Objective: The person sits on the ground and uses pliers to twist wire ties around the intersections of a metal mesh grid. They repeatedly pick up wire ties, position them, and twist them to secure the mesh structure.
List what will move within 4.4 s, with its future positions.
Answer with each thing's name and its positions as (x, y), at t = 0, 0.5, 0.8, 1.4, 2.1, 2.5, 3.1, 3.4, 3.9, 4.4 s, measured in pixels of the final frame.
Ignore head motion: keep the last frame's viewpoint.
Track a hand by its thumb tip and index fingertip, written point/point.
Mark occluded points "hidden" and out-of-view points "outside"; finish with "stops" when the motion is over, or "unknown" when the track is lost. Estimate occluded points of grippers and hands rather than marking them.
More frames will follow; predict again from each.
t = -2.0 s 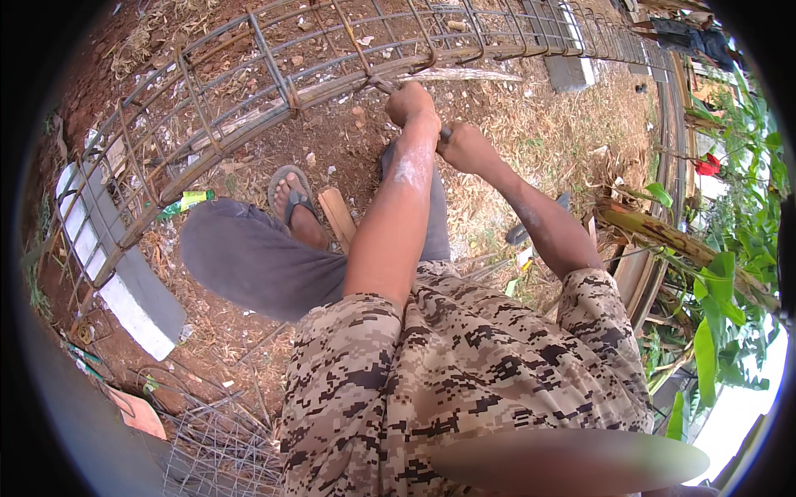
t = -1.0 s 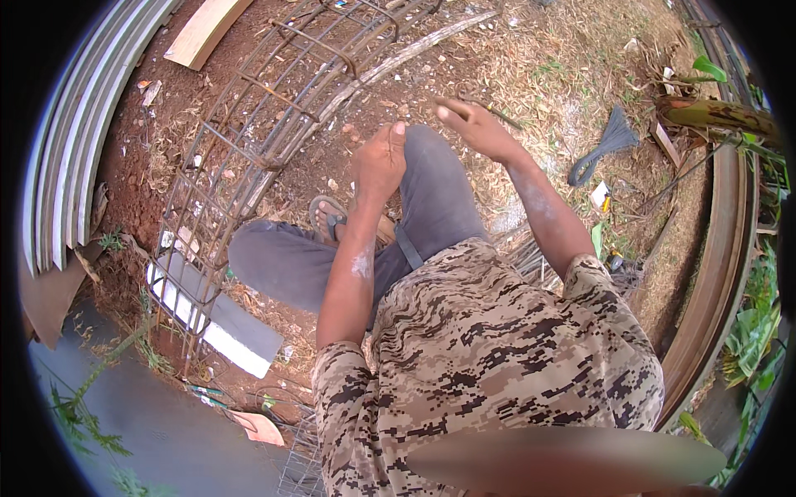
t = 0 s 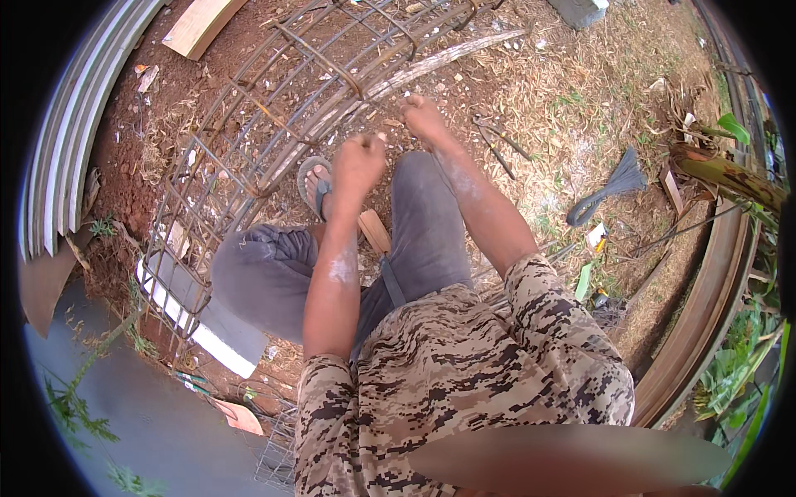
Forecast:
thin piece of tie wire: (391, 125) (358, 92) (360, 86) (357, 95) (352, 90) (369, 109) (352, 100) (340, 109) stops
left hand: (381, 140)/(372, 149) (339, 73)/(326, 69) (351, 66)/(343, 66) (346, 83)/(342, 78) (335, 55)/(340, 62) (371, 133)/(370, 115) (350, 84)/(343, 99) (325, 78)/(336, 110) (336, 105)/(342, 121) (335, 111)/(338, 124)
right hand: (400, 103)/(398, 103) (371, 98)/(363, 93) (368, 97)/(359, 86) (363, 99)/(366, 87) (369, 110)/(362, 103) (357, 91)/(360, 101) (345, 110)/(356, 101) (346, 111)/(357, 99) (347, 119)/(358, 104) (345, 120)/(358, 105)

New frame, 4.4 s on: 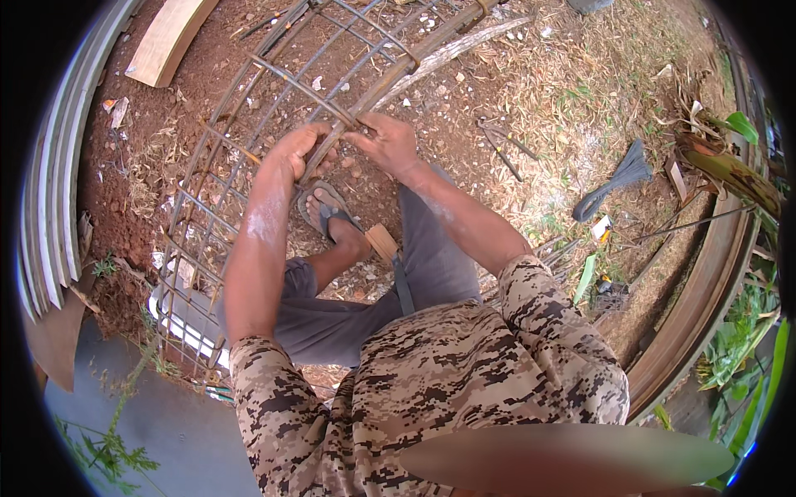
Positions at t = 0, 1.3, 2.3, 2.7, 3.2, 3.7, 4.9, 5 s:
metal pliers with yellow bands: (502, 144) (502, 144) (502, 144) (502, 144) (502, 144) hidden (444, 153) (428, 147)
thin piece of tie wire: (341, 130) (344, 124) (359, 145) (344, 154) (341, 142) (362, 121) (336, 136) (352, 135)
left hand: (333, 125)/(339, 140) (312, 112)/(317, 116) (375, 144)/(341, 119) (366, 150)/(350, 141) (362, 120)/(376, 123) (356, 123)/(349, 141) (315, 134)/(323, 138) (341, 142)/(354, 144)
right hand: (347, 138)/(359, 119) (359, 129)/(357, 123) (366, 221)/(375, 180) (310, 257)/(318, 211) (246, 244)/(258, 212) (433, 113)/(423, 110) (461, 169)/(455, 161) (450, 157)/(446, 155)

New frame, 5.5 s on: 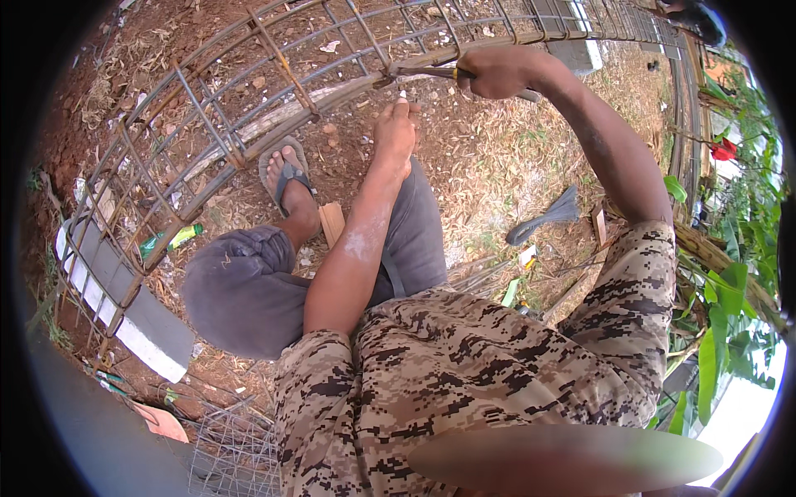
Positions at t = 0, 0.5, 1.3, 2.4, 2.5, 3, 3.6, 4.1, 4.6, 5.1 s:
metal pliers with yellow bands: (458, 73) (464, 67) (446, 110) (442, 123) (445, 121) (443, 111) (436, 126) (459, 67) (454, 47) (457, 112)
left hand: (401, 99)/(416, 109) (410, 97)/(424, 104) (396, 103)/(410, 124) (421, 81)/(436, 95) (428, 78)/(437, 93) (435, 76)/(434, 88) (435, 87)/(436, 102) (429, 48)/(436, 57) (421, 41)/(435, 38) (435, 80)/(449, 99)
right hand: (474, 80)/(474, 83) (462, 83)/(457, 77) (443, 123)/(455, 118) (467, 150)/(463, 161) (468, 145)/(459, 161) (469, 121)/(463, 141) (445, 154)/(451, 163) (510, 72)/(498, 40) (509, 36)/(501, 25) (491, 161)/(490, 150)

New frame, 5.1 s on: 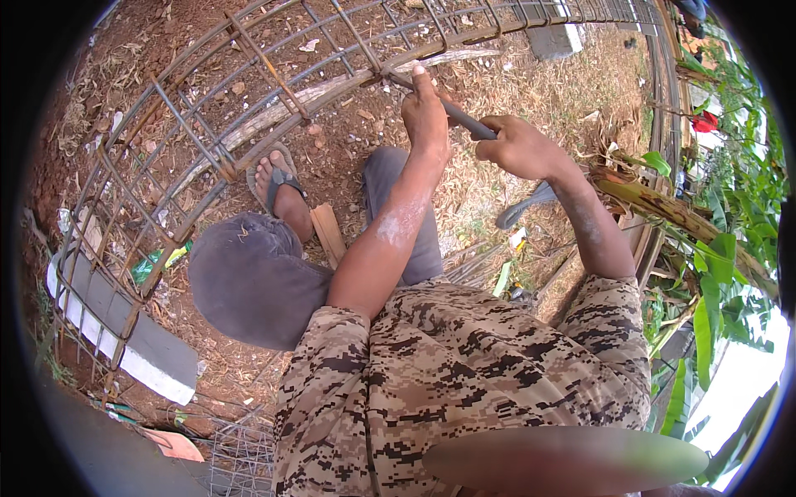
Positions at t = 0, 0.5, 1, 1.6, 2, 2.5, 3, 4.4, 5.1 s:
metal pliers with yellow bands: (445, 107) (430, 120) (439, 115) (420, 130) (443, 124) (410, 121) (417, 126) (389, 125) (457, 154)
left hand: (422, 75)/(437, 94) (419, 94)/(426, 102) (429, 90)/(430, 105) (416, 100)/(425, 108) (421, 82)/(429, 97) (411, 91)/(423, 106) (409, 85)/(423, 103) (396, 101)/(393, 115) (438, 134)/(435, 151)
right hand: (484, 157)/(481, 144) (448, 153)/(452, 129) (446, 143)/(458, 162) (429, 161)/(428, 171) (453, 157)/(464, 142) (425, 153)/(431, 141) (430, 162)/(435, 166) (408, 169)/(408, 171) (482, 195)/(469, 195)

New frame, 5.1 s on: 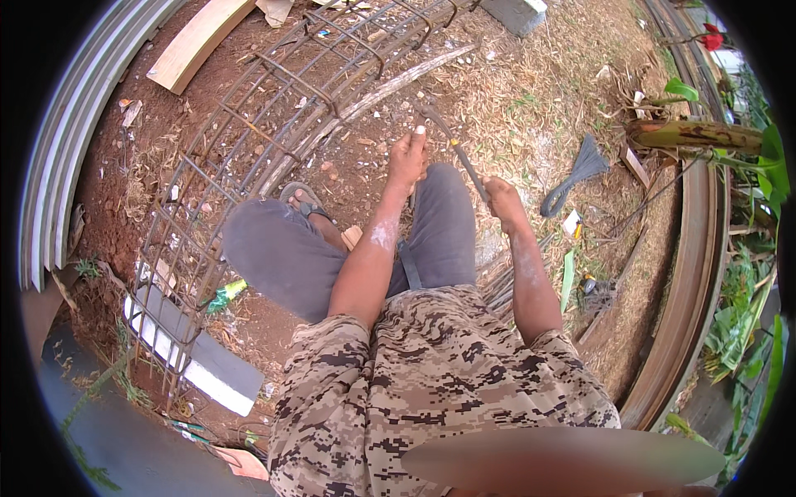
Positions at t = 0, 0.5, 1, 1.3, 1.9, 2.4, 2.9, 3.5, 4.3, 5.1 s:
metal pliers with yellow bands: (455, 147) (427, 166) (400, 185) stops
thin piece of tie wire: (419, 125) (394, 139) (379, 74) (376, 76) (368, 72) (378, 71) (370, 71) (375, 82) (379, 77) (370, 73)
left hand: (420, 132)/(425, 148) (379, 144)/(367, 152) (368, 56)/(364, 70) (376, 63)/(367, 81) (365, 52)/(355, 54) (379, 74)/(381, 66) (365, 62)/(362, 64) (377, 82)/(359, 82) (391, 86)/(379, 95) (363, 58)/(358, 77)
right hand: (488, 176)/(478, 181) (431, 129)/(427, 118) (397, 91)/(392, 83) (377, 85)/(373, 81) (375, 83)/(371, 81) (378, 72)/(374, 84) (376, 74)/(371, 82) (376, 79)/(370, 81) (375, 71)/(365, 78) (374, 79)/(370, 77)

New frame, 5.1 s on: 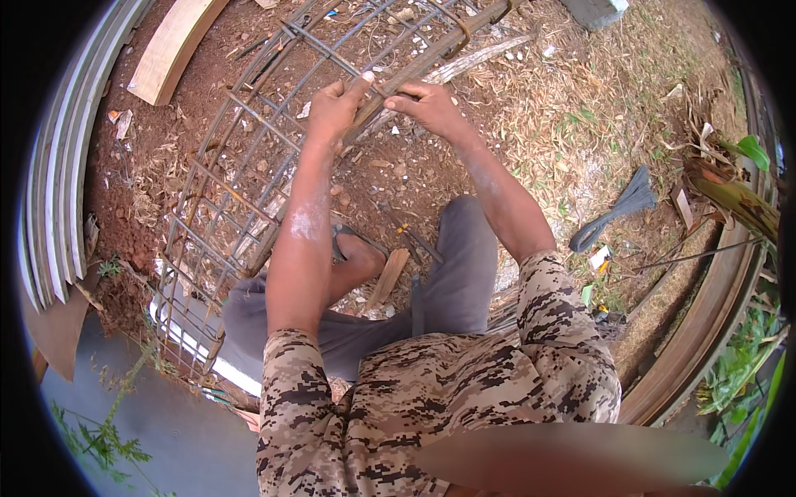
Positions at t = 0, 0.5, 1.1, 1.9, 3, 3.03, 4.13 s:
thin piece of tie wire: (379, 93) (378, 101) (374, 99) (383, 102) (402, 125) (403, 125) (392, 79)
left hand: (368, 76)/(364, 98) (372, 118)/(353, 101) (348, 86)/(356, 92) (357, 74)/(368, 80) (392, 121)/(371, 109) (394, 122)/(379, 109) (408, 100)/(411, 110)
right hand: (383, 106)/(383, 93) (382, 104)/(387, 93) (383, 107)/(385, 97) (389, 113)/(391, 98) (409, 153)/(420, 147) (408, 154)/(421, 148) (364, 25)/(380, 25)

